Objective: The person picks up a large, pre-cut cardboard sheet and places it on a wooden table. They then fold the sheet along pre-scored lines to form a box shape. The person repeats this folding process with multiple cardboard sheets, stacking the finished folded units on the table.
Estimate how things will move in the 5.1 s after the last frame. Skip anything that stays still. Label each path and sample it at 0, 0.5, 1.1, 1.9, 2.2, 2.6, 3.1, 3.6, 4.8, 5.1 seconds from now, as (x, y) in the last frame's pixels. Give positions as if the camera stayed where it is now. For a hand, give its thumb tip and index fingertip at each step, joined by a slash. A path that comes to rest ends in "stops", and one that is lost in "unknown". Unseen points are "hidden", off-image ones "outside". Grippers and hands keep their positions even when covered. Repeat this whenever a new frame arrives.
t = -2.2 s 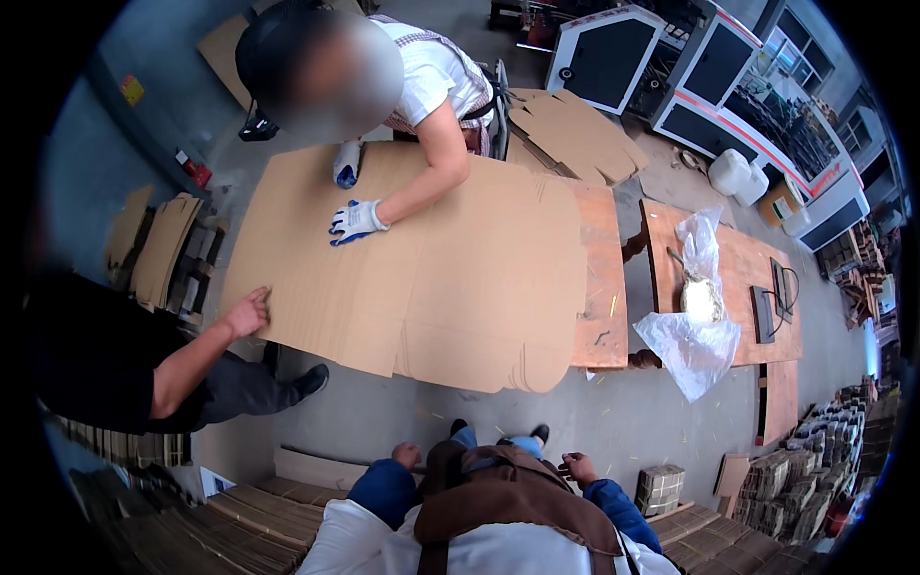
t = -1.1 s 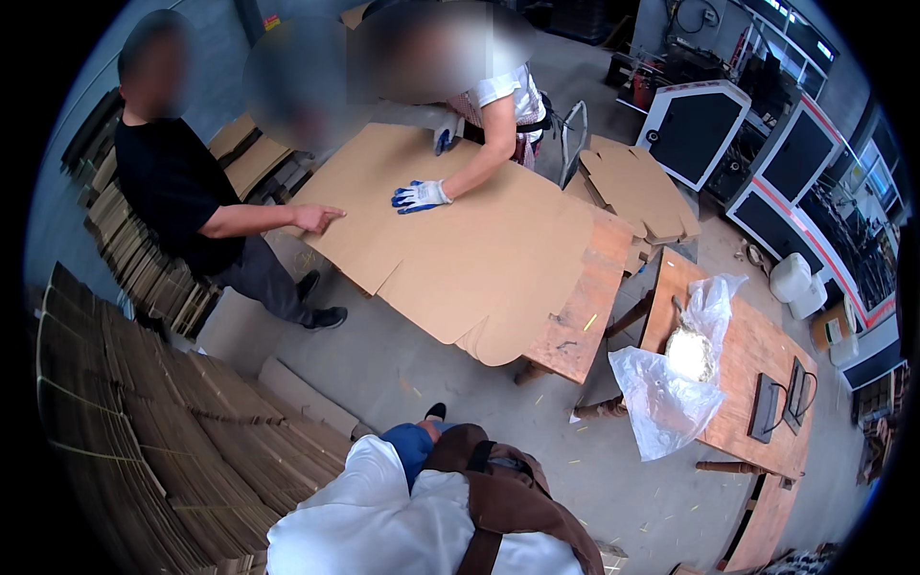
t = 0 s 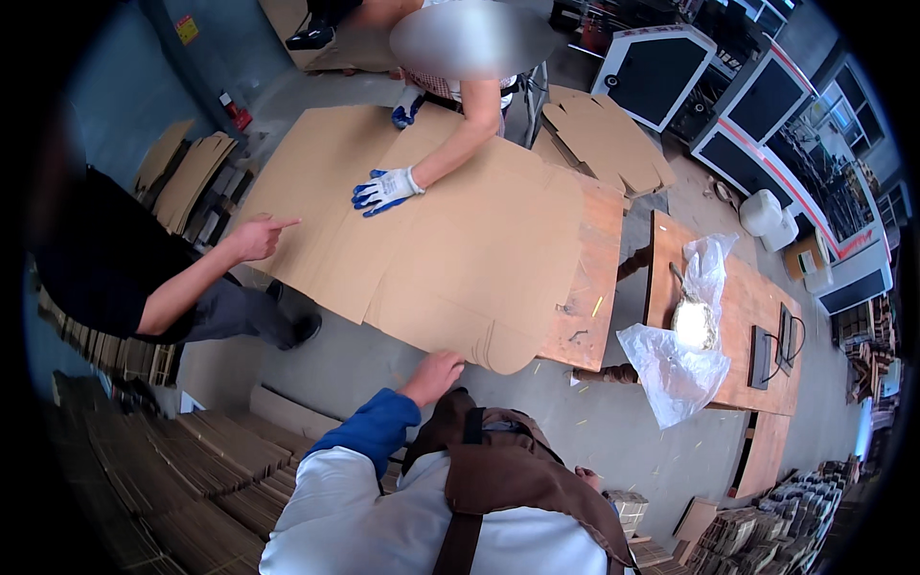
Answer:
left hand: (461, 369)/(461, 362) (469, 323)/(465, 305) (465, 320)/(463, 301) (465, 316)/(464, 299) (466, 313)/(465, 298) (472, 298)/(472, 276) (462, 311)/(457, 297) (530, 277)/(529, 247) (663, 452)/(665, 441) (696, 447)/(696, 437)
right hand: (577, 466)/(575, 467) (560, 481)/(558, 484) (554, 481)/(553, 484) unknown

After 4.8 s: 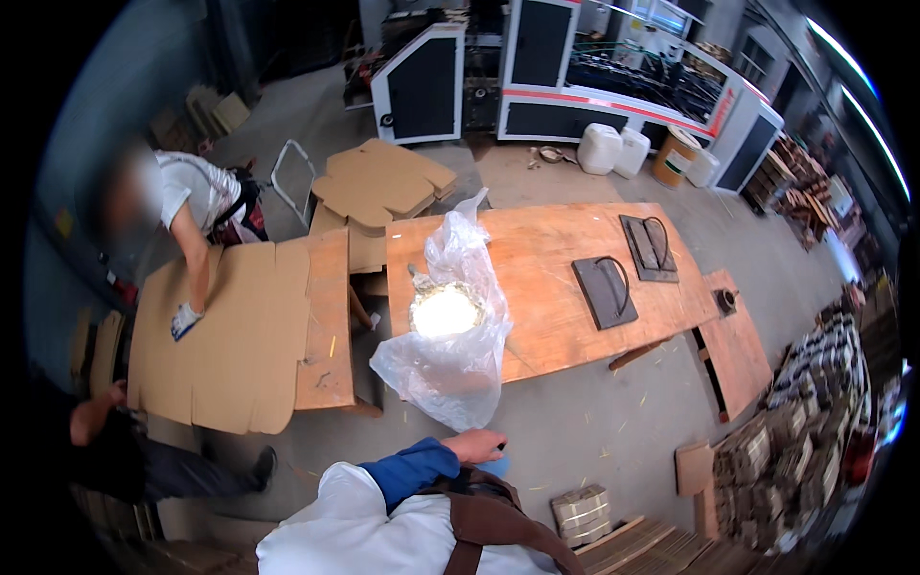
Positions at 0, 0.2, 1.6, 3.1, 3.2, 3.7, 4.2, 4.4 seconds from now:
left hand: (502, 457)/(506, 443) (556, 434)/(557, 422) (744, 325)/(740, 324) (752, 194)/(752, 197) (755, 192)/(754, 195) (783, 199)/(782, 202) (811, 221)/(810, 224) (816, 229)/(815, 232)
right hand: (538, 529)/(536, 533) (596, 515)/(591, 521) (764, 360)/(761, 362) (750, 199)/(749, 202) (752, 197)/(752, 200) (781, 206)/(781, 209) (808, 229)/(809, 231) (815, 235)/(814, 237)

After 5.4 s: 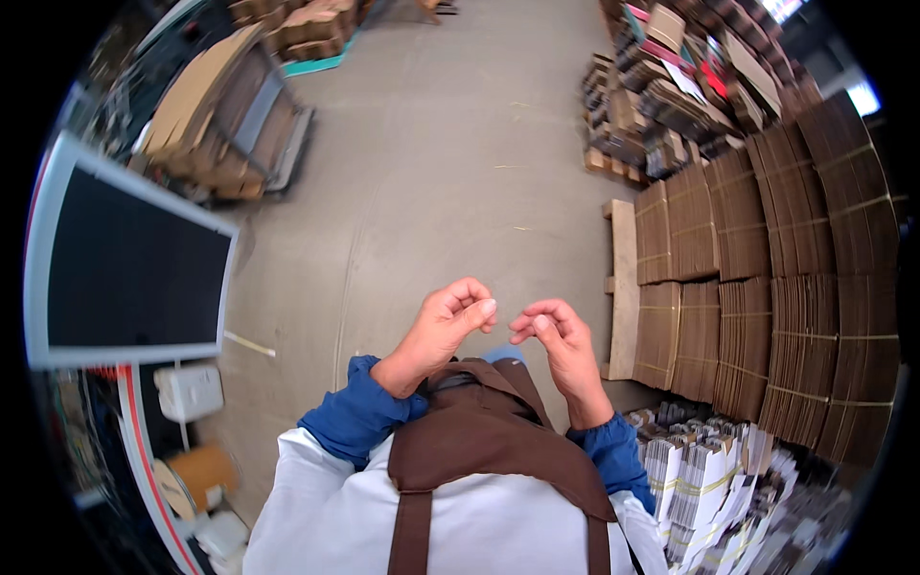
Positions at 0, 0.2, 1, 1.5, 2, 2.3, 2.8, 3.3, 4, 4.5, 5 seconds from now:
left hand: (487, 302)/(494, 305) (551, 184)/(554, 189) (556, 10)/(554, 8) outside outside outside outside outside outside outside outside
right hand: (536, 313)/(526, 309) (572, 190)/(563, 189) (560, 13)/(561, 11) outside outside outside outside outside outside outside (569, 1)/(569, 3)

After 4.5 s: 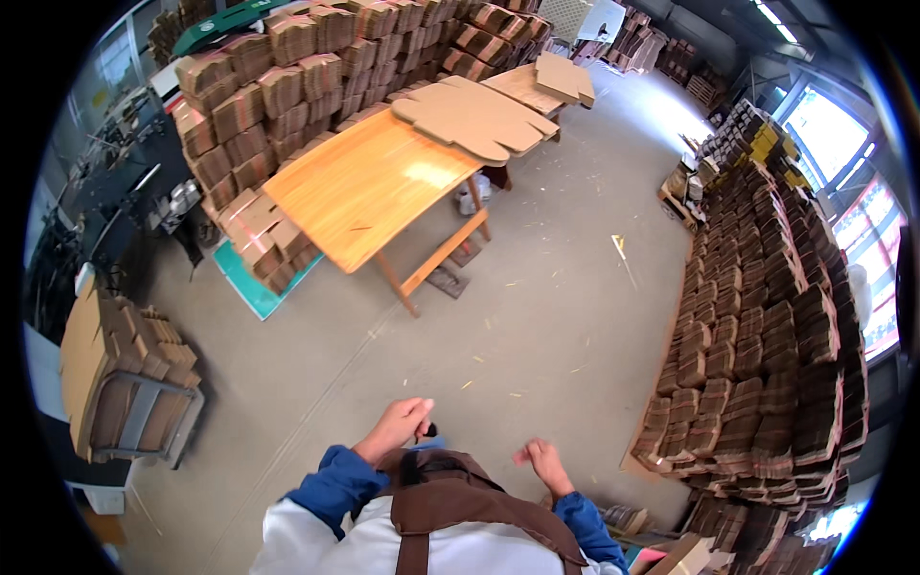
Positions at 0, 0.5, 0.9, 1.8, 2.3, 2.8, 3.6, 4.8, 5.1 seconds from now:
left hand: (429, 403)/(426, 423) (524, 270)/(522, 275) (480, 207)/(479, 209) (455, 186)/(455, 198) (459, 184)/(456, 200) (464, 182)/(462, 197) (446, 171)/(436, 180) (440, 164)/(437, 173) (437, 162)/(441, 168)
right hand: (529, 447)/(522, 456) (587, 430)/(583, 437) (582, 208)/(579, 216) (542, 136)/(542, 144) (527, 127)/(525, 140) (510, 118)/(512, 132) (483, 107)/(483, 103) (550, 136)/(541, 148) (515, 115)/(511, 127)

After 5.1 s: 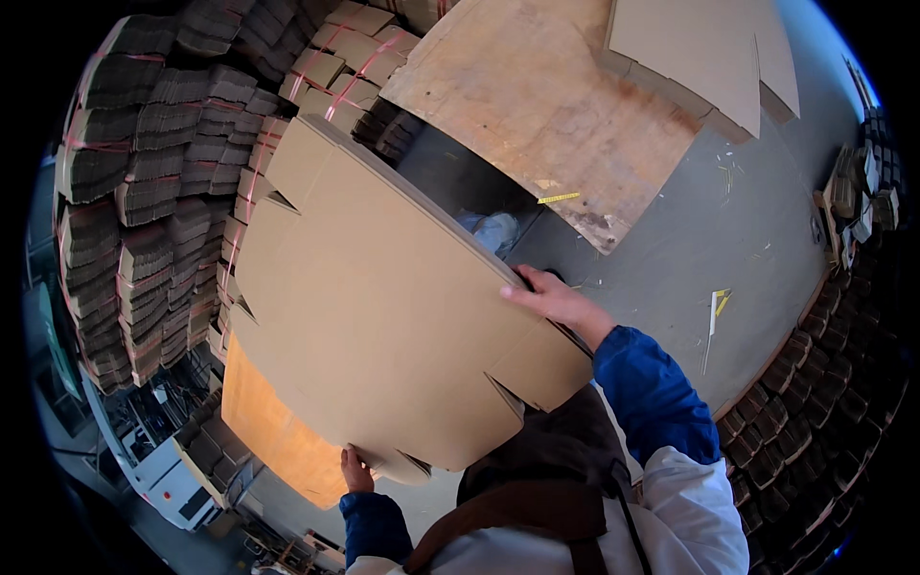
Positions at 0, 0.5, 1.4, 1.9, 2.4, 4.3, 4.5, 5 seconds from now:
stack of large die-cut cardboard sheets: (385, 309) (380, 313) (398, 307) (411, 304) (364, 314) (356, 327) (358, 320) (350, 321)
left hand: (348, 445)/(358, 449) (347, 448)/(356, 449) (394, 314)/(378, 273) (417, 286)/(399, 250) (318, 399)/(293, 402) (402, 350)/(378, 314) (408, 347)/(383, 310) unknown
right hand: (509, 287)/(511, 277) (495, 296)/(510, 279) (538, 299)/(531, 315) (536, 289)/(529, 289) (473, 270)/(496, 247) (470, 272)/(484, 248) (470, 281)/(487, 261) (436, 322)/(473, 274)

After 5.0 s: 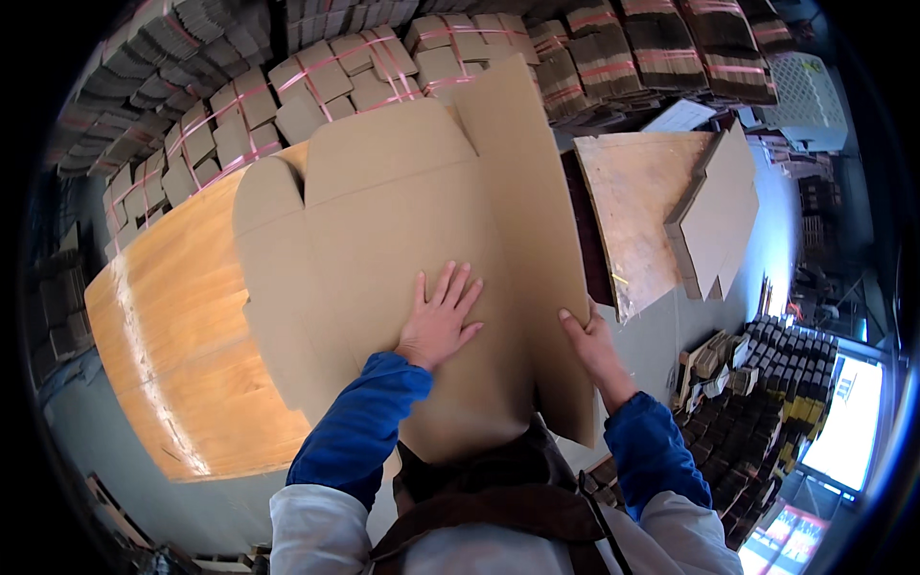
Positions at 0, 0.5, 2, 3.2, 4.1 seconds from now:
stack of large die-cut cardboard sheets: (417, 270) (418, 276) (402, 282) (420, 279) (499, 269)
right hand: (563, 312)/(577, 294) (528, 335)/(573, 303) (513, 325)/(567, 292) (544, 273)/(568, 255) (551, 300)/(537, 308)

